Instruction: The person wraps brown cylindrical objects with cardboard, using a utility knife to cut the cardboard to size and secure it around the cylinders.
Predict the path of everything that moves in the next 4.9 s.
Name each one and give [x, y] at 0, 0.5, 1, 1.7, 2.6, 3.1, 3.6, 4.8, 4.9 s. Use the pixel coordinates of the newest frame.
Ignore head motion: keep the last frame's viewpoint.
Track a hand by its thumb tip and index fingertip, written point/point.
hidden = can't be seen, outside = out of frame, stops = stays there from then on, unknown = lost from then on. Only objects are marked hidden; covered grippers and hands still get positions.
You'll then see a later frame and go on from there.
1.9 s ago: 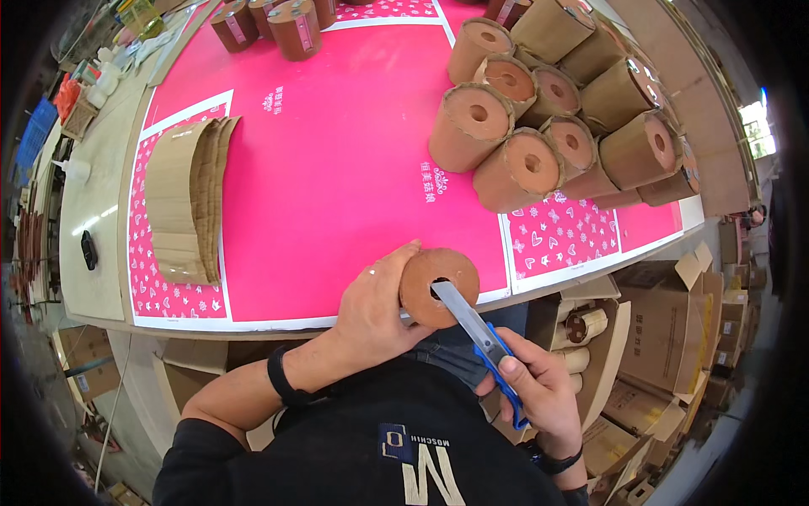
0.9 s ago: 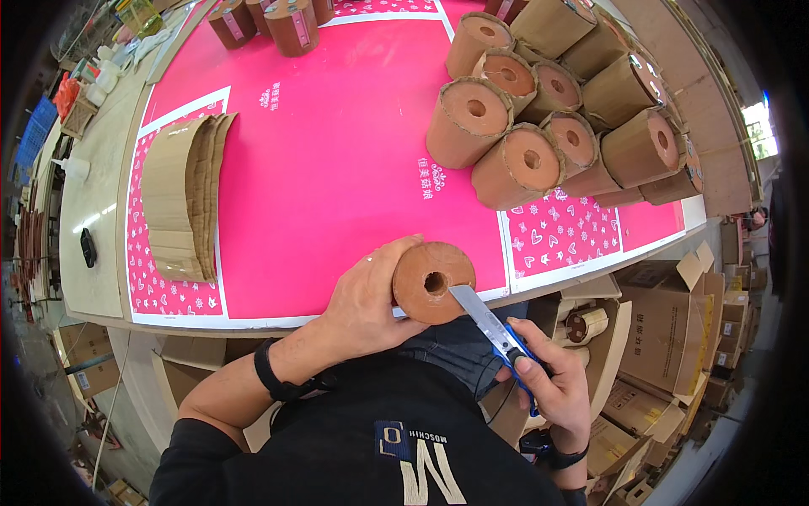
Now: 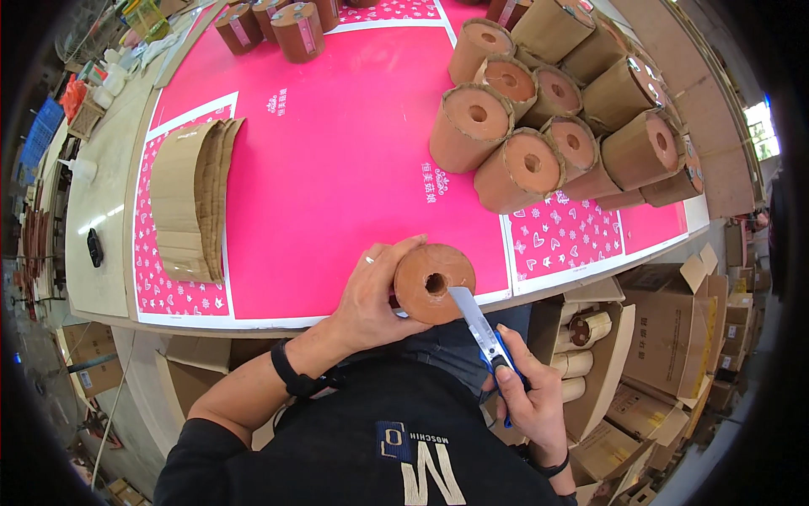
blue utility knife: [493, 350] [483, 354] [463, 380] [346, 296] [321, 254] [327, 247] [316, 273] [324, 318] [324, 314]
brown cylinder: [434, 283] [432, 283] [433, 283] [435, 279] [414, 292] [415, 295] stops
left hand: [435, 313]/[422, 237] [434, 313]/[421, 237] [436, 313]/[419, 240] [342, 302]/[361, 298] [387, 262]/[331, 253] [391, 266]/[327, 255] [381, 296]/[318, 281] [371, 308]/[323, 317] [368, 302]/[321, 312]
right hand: [497, 369]/[498, 330] [488, 373]/[490, 334] [479, 394]/[473, 359] [442, 344]/[494, 243] [403, 336]/[422, 246] [409, 341]/[416, 247] [409, 343]/[417, 252] [384, 332]/[434, 257] [383, 331]/[435, 256]

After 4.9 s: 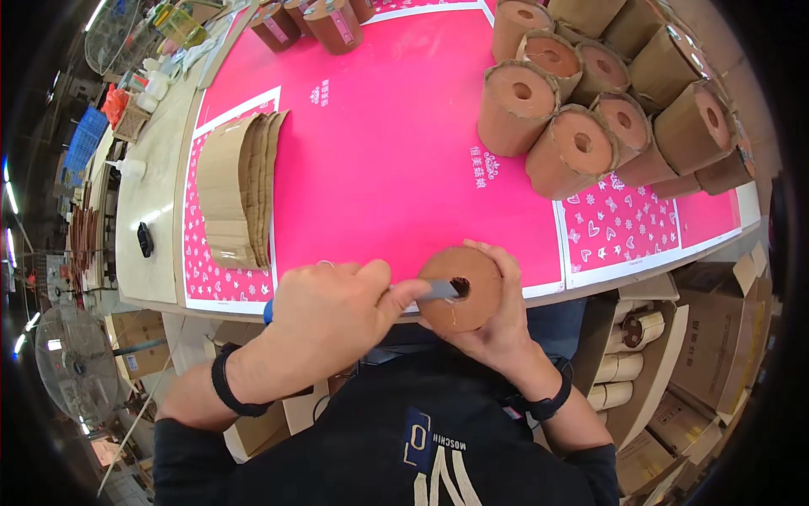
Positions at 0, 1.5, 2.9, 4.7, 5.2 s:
blue utility knife: [367, 301] [373, 281] [609, 282] [610, 333] [575, 292]
brown cylinder: [460, 290] [458, 281] outside stops
brown cylinder: [587, 10] [587, 10] [587, 10] outside [387, 223]
cardboard wrapper: [584, 13] [584, 13] [584, 13] [578, 9] [394, 185]
left hand: [412, 290]/[363, 299] [392, 268]/[353, 292] [446, 333]/[419, 222] [599, 22]/outside [357, 161]/[403, 177]
right hand: [429, 322]/[483, 244] [439, 314]/[485, 240] [634, 338]/[572, 289] [604, 337]/[593, 331] [573, 311]/[559, 298]

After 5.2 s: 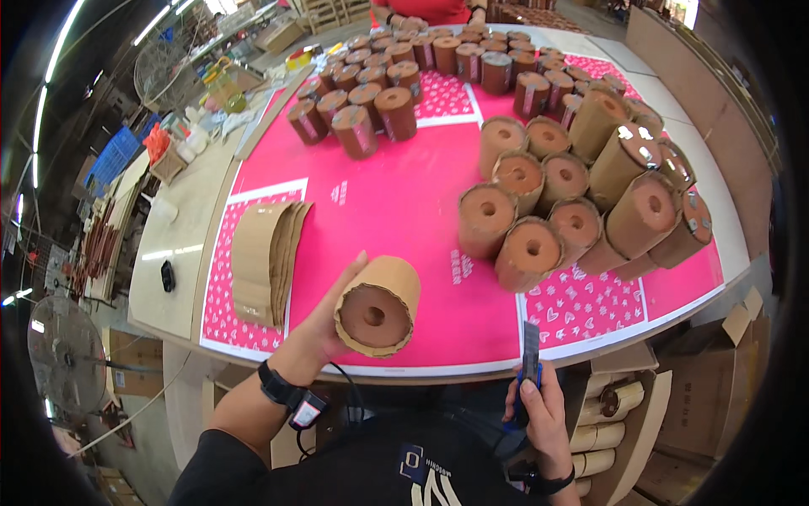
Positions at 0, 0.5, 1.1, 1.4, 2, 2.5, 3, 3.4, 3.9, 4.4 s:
blue utility knife: [530, 367] [505, 387] [493, 382] [488, 365] [483, 361] [481, 370] [482, 373] [472, 370] [468, 373] [460, 403]
brown cylinder: [378, 306] [406, 331] [437, 344] [442, 355] [407, 373] [401, 323] [424, 353] [426, 356] stops
cardboard wrapper: [386, 278] [406, 328] [437, 344] [442, 355] [407, 373] [402, 323] [424, 353] stops
left hand: [360, 257]/[394, 272] [403, 280]/[412, 298] [433, 320]/[436, 297] [435, 316]/[435, 307] [403, 372]/[421, 316] [401, 333]/[379, 285] [434, 317]/[439, 310] [438, 323]/[437, 315] [440, 324]/[435, 325] [434, 307]/[434, 315]
right hand: [527, 382]/[517, 372] [502, 397]/[496, 378] [484, 402]/[492, 355] [464, 380]/[485, 347] [466, 375]/[478, 348] [481, 377]/[477, 361] [484, 374]/[482, 356] [475, 374]/[473, 356] [471, 375]/[466, 359] [464, 404]/[462, 385]

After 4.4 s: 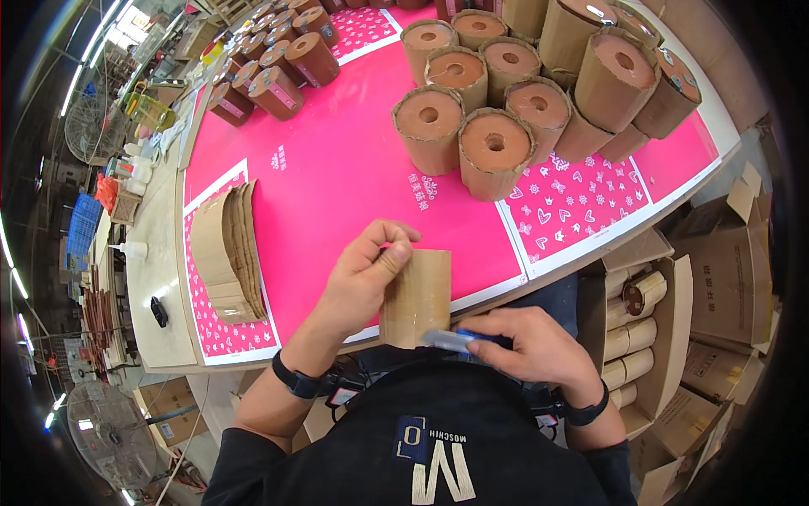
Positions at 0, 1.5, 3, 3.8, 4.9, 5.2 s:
blue utility knife: [470, 342] [521, 269] hidden [579, 272] [484, 291] [504, 270]
brown cylinder: [416, 299] [474, 281] [326, 105] hidden [331, 83] [331, 83]
cardboard wrapper: [416, 299] [164, 199] [221, 260] stops
brown cylinder: [430, 128] [430, 128] [430, 128] [430, 128] [407, 294] [439, 288]
cardboard wrapper: [431, 149] [431, 149] [431, 149] [431, 149] [409, 293] [441, 287]
left hand: [405, 241]/[409, 249] [173, 284]/[148, 254] [363, 113]/[306, 110] [360, 74]/[345, 73] [409, 268]/[395, 242] [428, 349]/[384, 249]
right hand: [475, 341]/[468, 320] [495, 293]/[524, 242] [542, 269]/[560, 227] [554, 277]/[567, 244] [459, 315]/[475, 273] [477, 287]/[500, 262]

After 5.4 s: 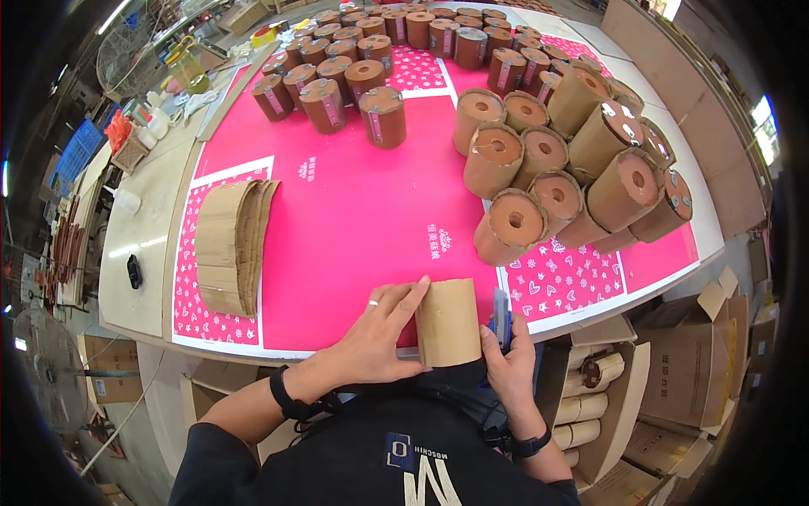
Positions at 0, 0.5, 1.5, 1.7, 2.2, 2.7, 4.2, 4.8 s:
blue utility knife: [502, 323] [466, 334] [473, 348] [481, 377] [446, 373] [526, 329] [530, 370] [542, 374]
brown cylinder: [447, 323] [424, 324] [437, 325] [442, 327] [462, 324] [476, 315] [407, 96] [431, 71]
cardboard wrapper: [447, 323] [424, 324] [433, 325] [406, 325] [393, 348] [233, 177] [225, 219] [225, 219]
left hand: [425, 368]/[423, 279] [427, 319]/[414, 276] [429, 279]/[430, 284] [414, 267]/[421, 275] [378, 347]/[400, 289] [226, 274]/[235, 212] [416, 114]/[383, 91] [452, 158]/[447, 120]
right hand: [480, 328]/[495, 317] [468, 335]/[463, 329] [472, 347]/[471, 336] [471, 394]/[470, 374] [428, 382]/[461, 330] [507, 335]/[530, 293] [502, 362]/[527, 329] [518, 372]/[536, 347]

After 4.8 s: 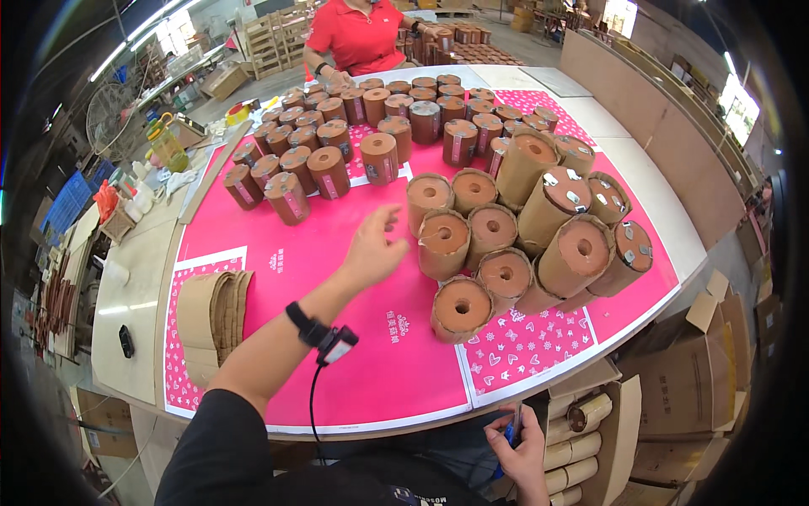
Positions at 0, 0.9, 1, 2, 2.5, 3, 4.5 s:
blue utility knife: [512, 433] [515, 432] [516, 430] [522, 430] [502, 443] [475, 438] [446, 408]
cardboard-wrapped brown cylinder: [430, 202] [430, 202] [430, 202] [430, 202] [428, 196] [349, 348] [387, 400]
left hand: [405, 243]/[399, 205] [368, 142]/[370, 166] [368, 140]/[373, 165] [382, 183]/[395, 157] [418, 222]/[417, 163] [357, 332]/[342, 312] [384, 364]/[383, 356]
right hand: [487, 434]/[504, 409] [497, 434]/[512, 411] [498, 431]/[513, 408] [507, 432]/[518, 410] [482, 450]/[497, 426] [458, 447]/[472, 413] [427, 416]/[440, 395]

